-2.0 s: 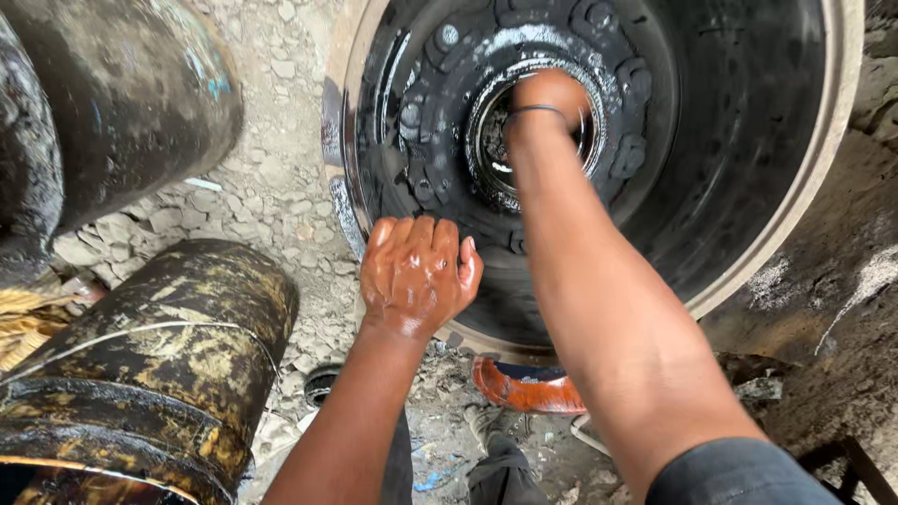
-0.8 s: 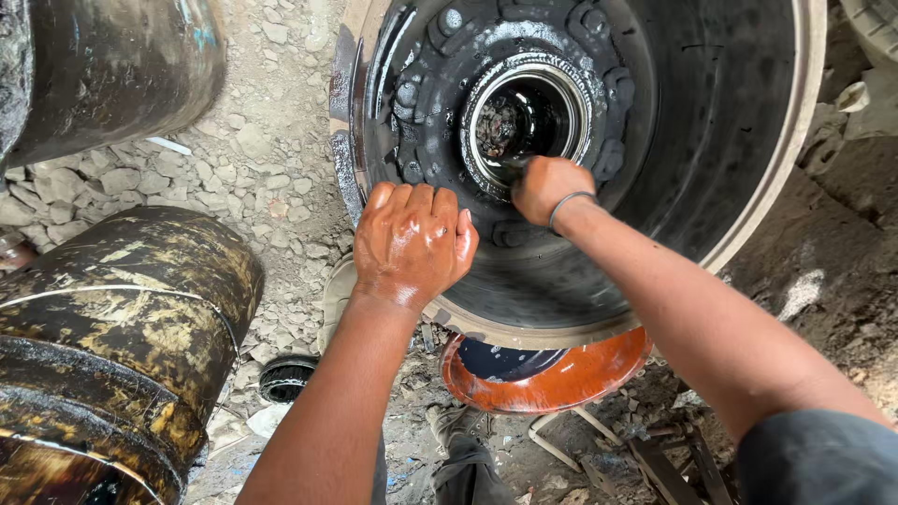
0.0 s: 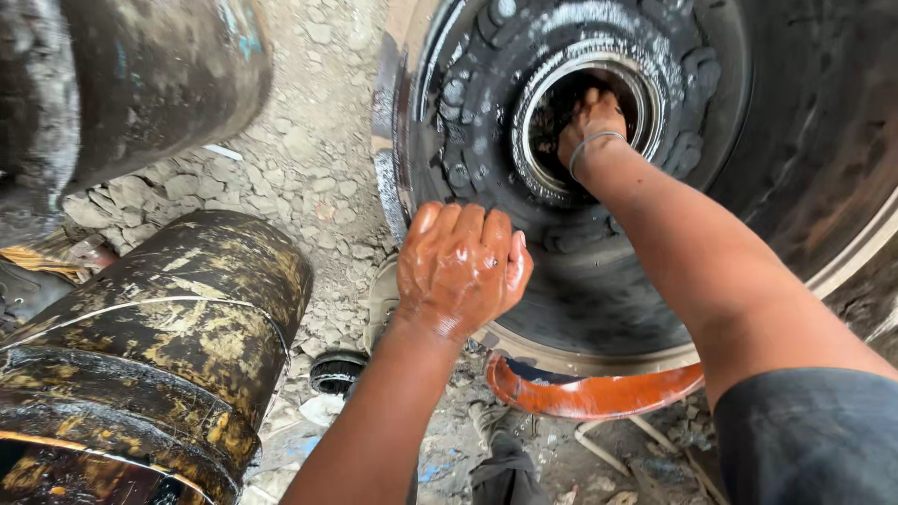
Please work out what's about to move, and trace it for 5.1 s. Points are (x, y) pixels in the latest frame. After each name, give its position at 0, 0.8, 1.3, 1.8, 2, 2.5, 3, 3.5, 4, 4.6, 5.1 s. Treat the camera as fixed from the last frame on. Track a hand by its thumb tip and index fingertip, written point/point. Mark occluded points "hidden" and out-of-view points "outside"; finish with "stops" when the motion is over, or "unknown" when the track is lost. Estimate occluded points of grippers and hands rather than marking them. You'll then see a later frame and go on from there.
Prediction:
black oily rag: hidden (537, 98) (527, 116) (518, 131) (542, 105) (553, 102) (537, 121) (520, 142) (538, 98) (526, 130) (561, 110)
right hand: (561, 143)/(578, 127) (553, 79)/(542, 62) (533, 142)/(527, 140) (521, 130)/(509, 118) (547, 98)/(547, 86) (563, 144)/(557, 142) (533, 93)/(530, 83) (517, 135)/(509, 130) (542, 80)/(538, 74) (520, 119)/(514, 115) (568, 142)/(576, 140)

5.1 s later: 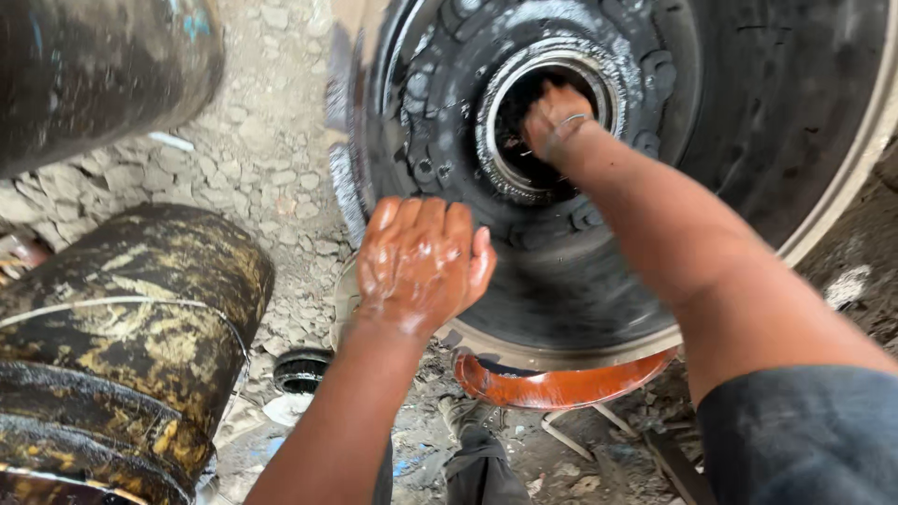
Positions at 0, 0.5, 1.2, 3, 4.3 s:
black oily rag: (525, 101) hidden hidden (561, 323) (523, 353)
left hand: (482, 230)/(456, 239) (479, 229)/(453, 239) (480, 229)/(452, 239) (605, 415)/(606, 395) (541, 327)/(540, 330)
right hand: (532, 133)/(540, 131) (551, 158)/(548, 142) (498, 111)/(491, 112) (577, 318)/(573, 318) (555, 349)/(551, 342)

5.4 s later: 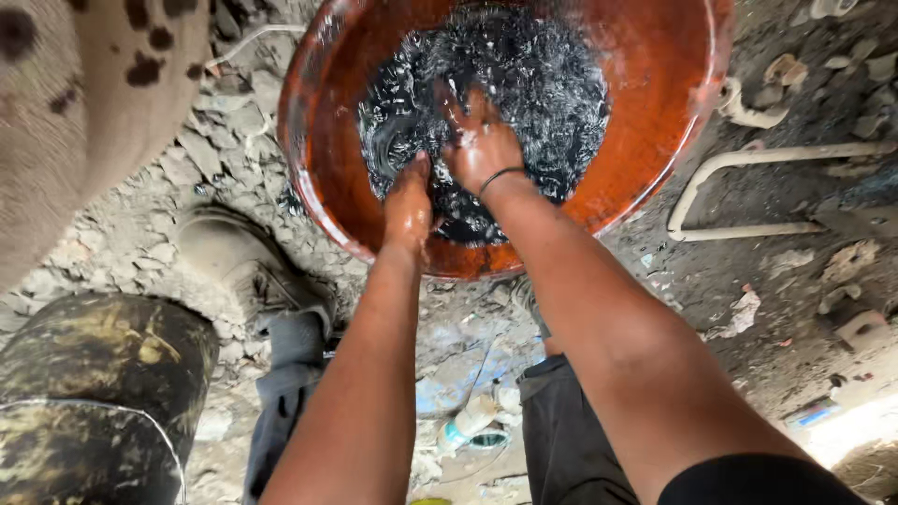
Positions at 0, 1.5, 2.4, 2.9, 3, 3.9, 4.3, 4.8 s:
black oily rag: (449, 140) (541, 205) outside outside outside outside outside outside
left hand: (422, 149)/(427, 156) (442, 361)/(395, 262) outside outside outside outside outside outside
right hand: (466, 138)/(488, 91) (644, 216)/(587, 168) outside outside outside outside outside outside

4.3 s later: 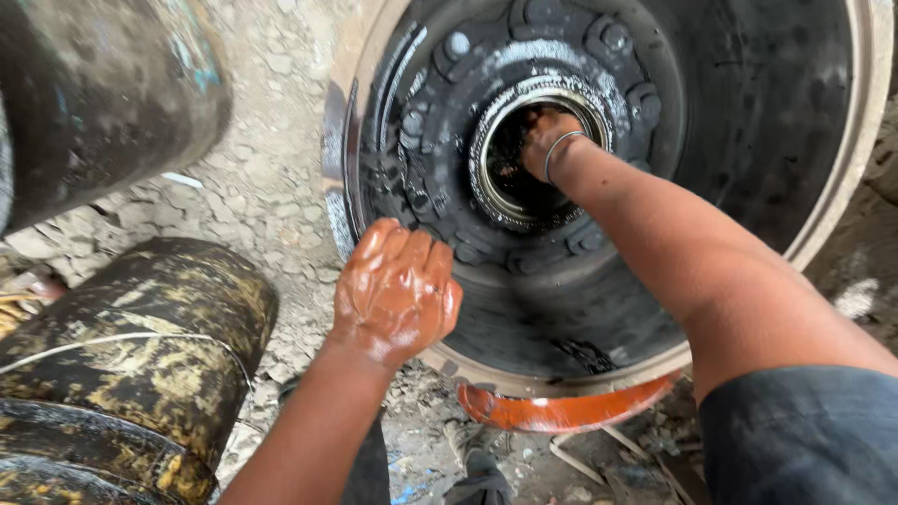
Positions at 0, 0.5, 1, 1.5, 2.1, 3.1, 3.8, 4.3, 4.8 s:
orange plastic basin: (568, 405) (568, 405) (568, 405) (568, 405) (568, 405) (568, 405) (627, 414) (568, 357) (552, 358)
black oily rag: (522, 133) (530, 127) (516, 150) (597, 102) (481, 189) (579, 429) hidden hidden hidden
left hand: (447, 278)/(434, 272) (447, 277)/(438, 271) (448, 278)/(437, 275) (448, 279)/(436, 279) (444, 278)/(433, 281) (519, 425)/(516, 397) (512, 379)/(511, 344) unknown
right hand: (531, 159)/(528, 150) (542, 108)/(538, 102) (525, 165)/(519, 154) (595, 130)/(608, 118) (488, 180)/(490, 204) (585, 438)/(571, 439) (566, 445)/(564, 440) (521, 419)/(519, 415) (508, 436)/(512, 427)

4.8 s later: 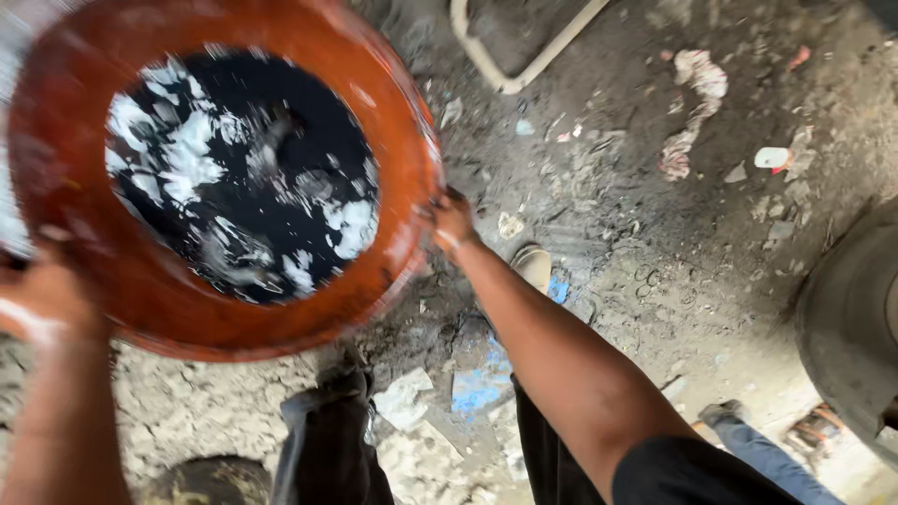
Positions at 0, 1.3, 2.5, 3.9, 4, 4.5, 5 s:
orange plastic basin: (227, 171) (561, 218) (559, 236) stops
left hand: (65, 257)/(25, 257) (441, 225)/(417, 222) outside outside outside (465, 500)/(546, 448) outside
right hand: (438, 194)/(427, 185) (667, 209)/(673, 196) outside outside outside outside outside

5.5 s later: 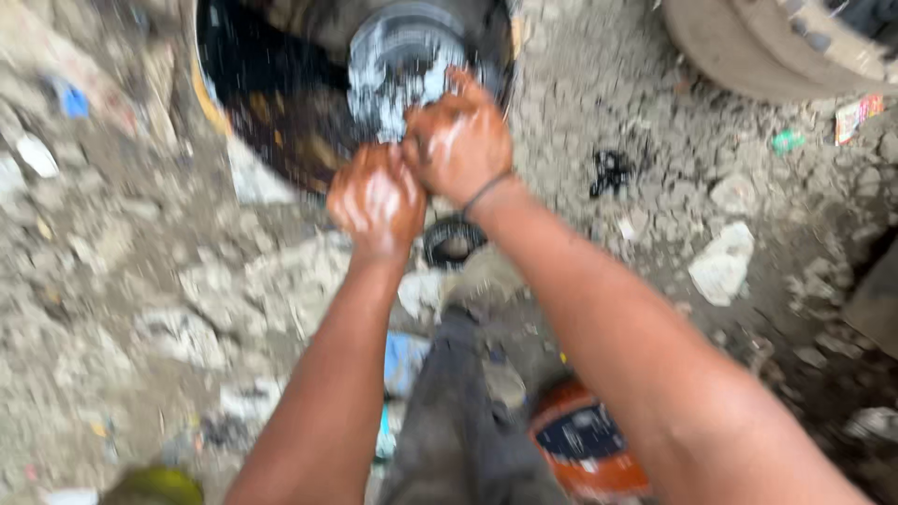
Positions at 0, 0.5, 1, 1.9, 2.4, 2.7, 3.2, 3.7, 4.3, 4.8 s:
left hand: (395, 145)/(397, 147) (408, 140)/(406, 157) (422, 163)/(416, 175) (407, 154)/(400, 171) unknown
right hand: (407, 134)/(418, 118) (463, 190)/(475, 132) (438, 149)/(440, 106) (566, 176)/(507, 163) outside outside outside outside outside outside

